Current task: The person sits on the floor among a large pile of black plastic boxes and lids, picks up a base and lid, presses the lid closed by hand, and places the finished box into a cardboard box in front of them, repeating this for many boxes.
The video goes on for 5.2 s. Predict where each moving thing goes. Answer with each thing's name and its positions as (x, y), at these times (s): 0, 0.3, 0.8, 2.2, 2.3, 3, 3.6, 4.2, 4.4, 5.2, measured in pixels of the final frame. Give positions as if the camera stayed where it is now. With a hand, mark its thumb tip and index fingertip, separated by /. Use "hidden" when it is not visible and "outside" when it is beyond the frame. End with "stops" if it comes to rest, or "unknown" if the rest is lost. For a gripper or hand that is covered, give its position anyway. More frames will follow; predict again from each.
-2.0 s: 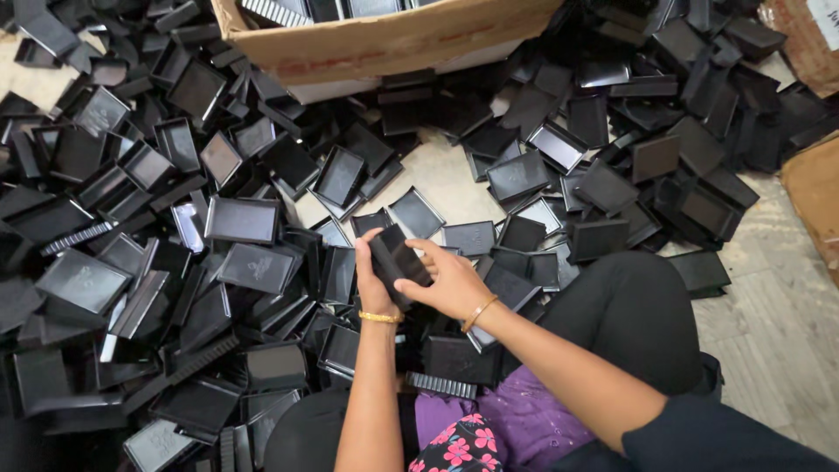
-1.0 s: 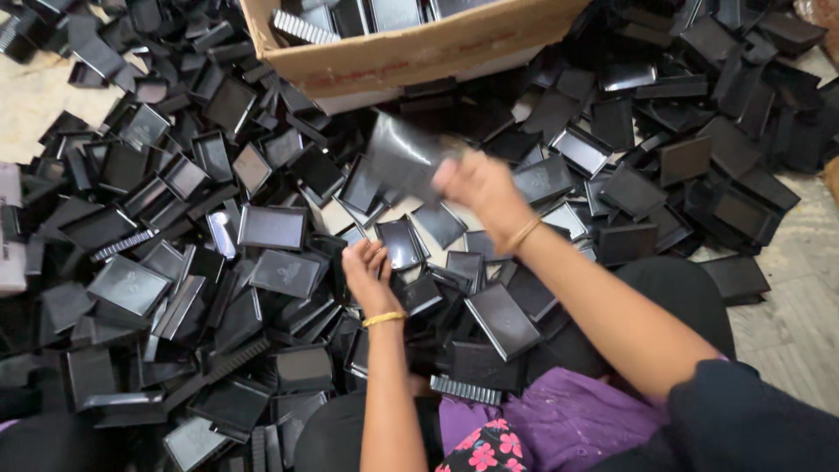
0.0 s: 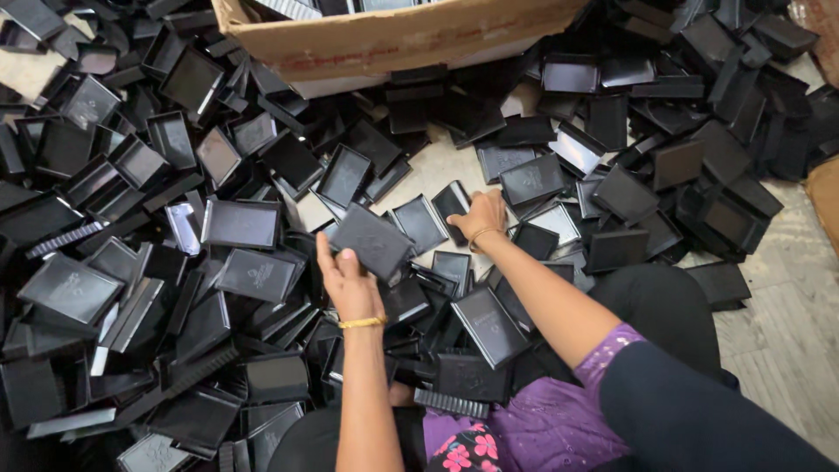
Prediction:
black ribbed plastic box half: (372, 241) (328, 256) (370, 277) (388, 276) (380, 211) hidden hidden hidden hidden hidden
black plastic box piece: (454, 210) (412, 173) hidden hidden hidden hidden hidden hidden hidden hidden
black plastic box half: (450, 270) (450, 270) (450, 270) (395, 274) (384, 208) hidden hidden hidden hidden hidden
black plastic box base: hidden hidden hidden hidden hidden (413, 233) (390, 239) (382, 269) (387, 267) (412, 274)
black embossed plastic lid: hidden hidden hidden hidden (458, 269) hidden hidden (412, 249) (399, 254) (418, 270)
left hand: (347, 250)/(326, 230) (310, 264)/(310, 240) (325, 260)/(350, 240) (341, 245)/(364, 252) (318, 253)/(343, 245) (423, 235)/(376, 204) (357, 235)/(361, 214) (339, 236)/(375, 209) (348, 235)/(384, 209) (381, 226)/(379, 239)
right hand: (446, 219)/(469, 201) (416, 171)/(443, 169) (437, 229)/(444, 216) (404, 296)/(407, 261) (410, 209)/(432, 199) (429, 218)/(417, 207) (468, 275)/(466, 258) (432, 265)/(430, 225) (425, 273)/(431, 219) (441, 262)/(426, 284)

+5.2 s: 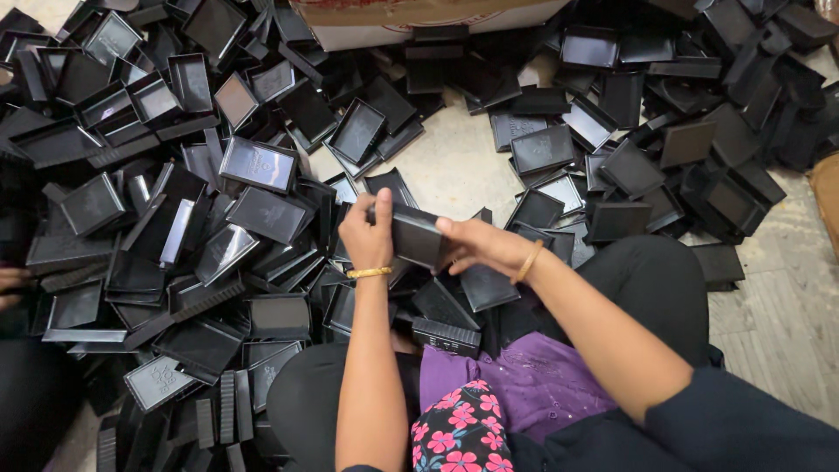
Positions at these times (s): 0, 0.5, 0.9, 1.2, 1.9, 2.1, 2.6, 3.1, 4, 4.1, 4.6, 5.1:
black plastic box base: hidden hidden (423, 221) (382, 219) (396, 224) (405, 226) (416, 236) (420, 56) hidden hidden hidden hidden
black ribbed plastic lid: hidden hidden (483, 234) (482, 214) (421, 210) (421, 221) (425, 227) (427, 49) hidden hidden hidden hidden
black plastic box base: hidden hidden hidden hidden hidden hidden hidden (398, 271) (409, 232) (411, 237) (422, 246) (433, 247)
black ribbed plastic lid: hidden hidden hidden hidden hidden hidden hidden hidden (451, 235) (435, 241) (433, 243) (440, 241)
glossy black plastic tray: (488, 286) (488, 286) (488, 286) (530, 306) hidden hidden hidden hidden hidden hidden hidden hidden
left hand: (386, 192)/(383, 207) (446, 239)/(424, 200) (432, 236)/(408, 208) (374, 199)/(366, 184) (363, 194)/(386, 172) (377, 193)/(398, 173) (389, 190)/(405, 194) (392, 214)/(384, 219) (360, 200)/(399, 188) (375, 203)/(407, 189) (399, 202)/(418, 190) (405, 206)/(422, 200)
right hand: (439, 229)/(424, 251) (496, 61)/(481, 43) (474, 261)/(482, 213) (493, 258)/(480, 194) (429, 244)/(436, 195) (419, 249)/(429, 199) (434, 234)/(420, 230) (476, 65)/(474, 69) (447, 225)/(449, 195) (427, 237)/(430, 202) (425, 236)/(446, 209) (436, 217)/(431, 214)

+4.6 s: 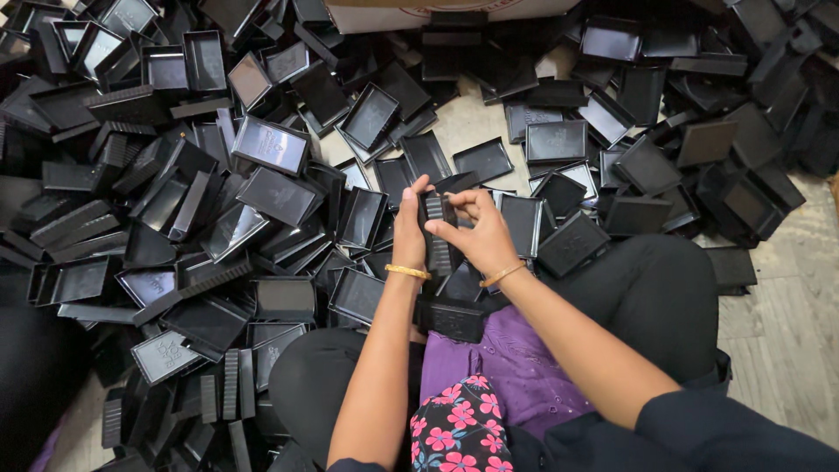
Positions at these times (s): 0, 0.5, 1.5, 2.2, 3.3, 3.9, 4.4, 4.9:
black plastic box base: hidden hidden (380, 210) (411, 235) hidden hidden hidden hidden
black ribbed plastic lid: (456, 184) (456, 184) (458, 174) (416, 233) hidden hidden hidden hidden
black plastic box base: hidden hidden hidden hidden (384, 226) (360, 255) (384, 241) (391, 244)
black ribbed plastic lid: hidden hidden hidden hidden (428, 267) (488, 224) (425, 224) (413, 240)
left hand: (407, 191)/(426, 179) (412, 194)/(430, 189) (373, 215)/(348, 189) (388, 207)/(411, 194) (398, 230)/(385, 221) (317, 229)/(360, 210) (343, 225)/(373, 205) (363, 218)/(395, 201)
right hand: (431, 226)/(454, 199) (443, 207)/(438, 204) (471, 190)/(468, 167) (424, 241)/(425, 207) (426, 273)/(428, 242) (530, 224)/(517, 213) (457, 226)/(450, 219) (425, 259)/(423, 231)

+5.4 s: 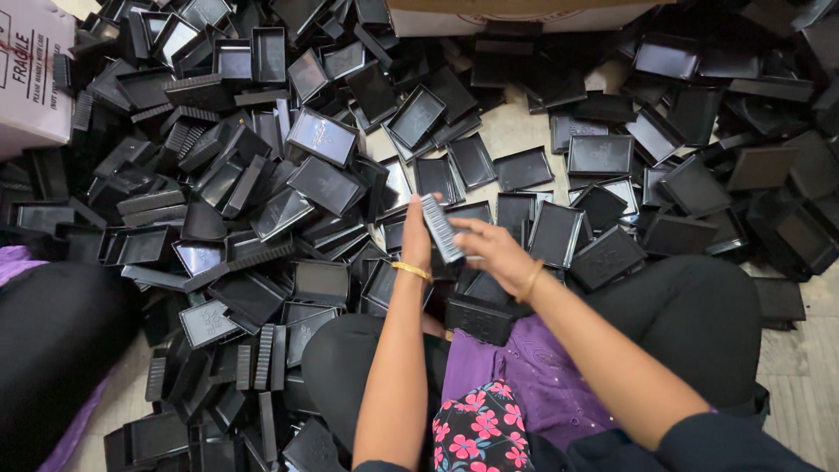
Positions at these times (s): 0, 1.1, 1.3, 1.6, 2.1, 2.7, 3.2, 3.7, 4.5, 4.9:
black plastic box base: hidden (386, 203) (401, 201) (423, 222) (416, 221) (455, 246) (454, 253) (454, 268) (459, 240) (430, 243)
black plastic box half: hidden hidden hidden hidden (558, 252) (497, 240) (465, 251) (462, 263) (473, 235) (476, 246)
black ribbed plastic lid: (600, 155) (600, 155) (600, 155) (600, 155) (600, 155) (600, 155) (600, 155) (600, 155) (600, 155) (571, 174)
left hand: (410, 192)/(436, 191) (414, 221)/(406, 214) (417, 209)/(404, 190) (398, 207)/(393, 183) (378, 194)/(404, 185) (433, 211)/(457, 214) (439, 223)/(462, 217) (433, 219)/(430, 235) (452, 228)/(449, 203) (416, 218)/(430, 204)
right hand: (460, 238)/(450, 223) (469, 230)/(476, 179) (499, 269)/(495, 226) (514, 244)/(512, 214) (559, 230)/(556, 216) (484, 256)/(506, 215) (461, 270)/(476, 229) (460, 275)/(465, 258) (492, 219)/(489, 211) (577, 194)/(573, 154)

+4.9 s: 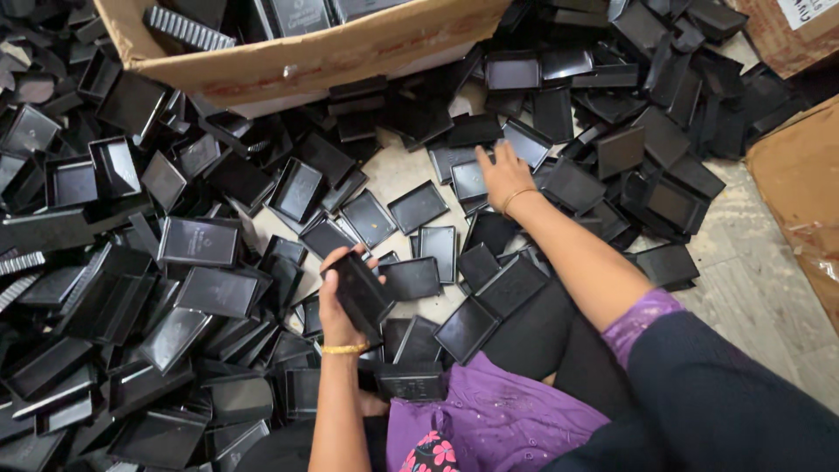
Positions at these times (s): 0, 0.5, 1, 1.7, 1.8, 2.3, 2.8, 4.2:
black plastic box base: (357, 295) (294, 396) (380, 312) (362, 304) (376, 299) (391, 310) (342, 255) hidden
black ribbed plastic lid: (472, 180) (457, 186) (400, 300) (443, 267) (422, 281) (390, 337) (315, 294) hidden
left hand: (330, 274)/(344, 252) (214, 399)/(288, 373) (353, 270)/(374, 263) (322, 269)/(351, 263) (338, 267)/(366, 262) (368, 263)/(389, 263) (303, 268)/(329, 261) (222, 352)/(282, 334)
right hand: (496, 186)/(479, 148) (481, 206)/(485, 192) (419, 291)/(408, 256) (447, 262)/(447, 236) (432, 278)/(432, 246) (410, 316)/(401, 289) (376, 262)/(407, 248) (514, 268)/(509, 256)

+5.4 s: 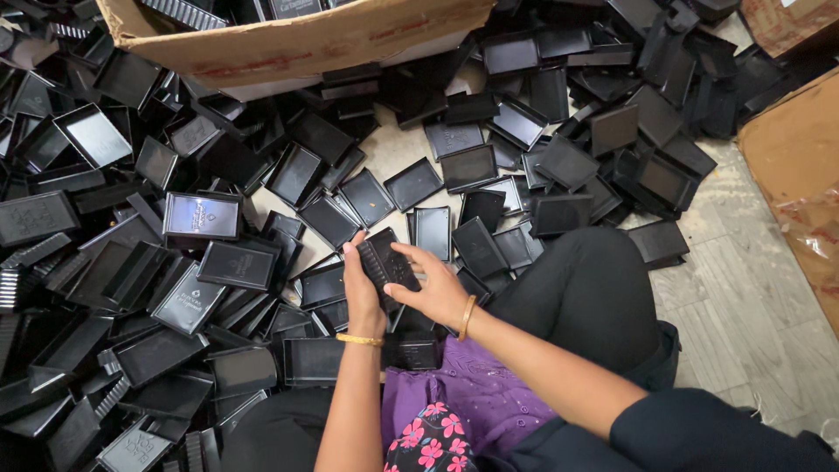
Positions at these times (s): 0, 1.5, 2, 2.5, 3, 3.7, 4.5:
black plastic box base: hidden hidden (361, 265) (358, 271) (365, 271) (385, 269) hidden
black embossed plastic lid: (454, 139) (454, 139) (454, 142) (426, 147) (421, 142) (385, 261) hidden
left hand: (346, 247)/(367, 232) (337, 248)/(347, 246) (330, 242)/(324, 226) (316, 250)/(339, 231) (323, 249)/(350, 230) (355, 242)/(376, 224) (315, 245)/(334, 235)
right hand: (389, 292)/(392, 247) (431, 193)/(427, 192) (435, 180)/(449, 170) (433, 181)/(435, 132) (426, 173)/(432, 125) (385, 261)/(391, 248) (425, 183)/(423, 176)

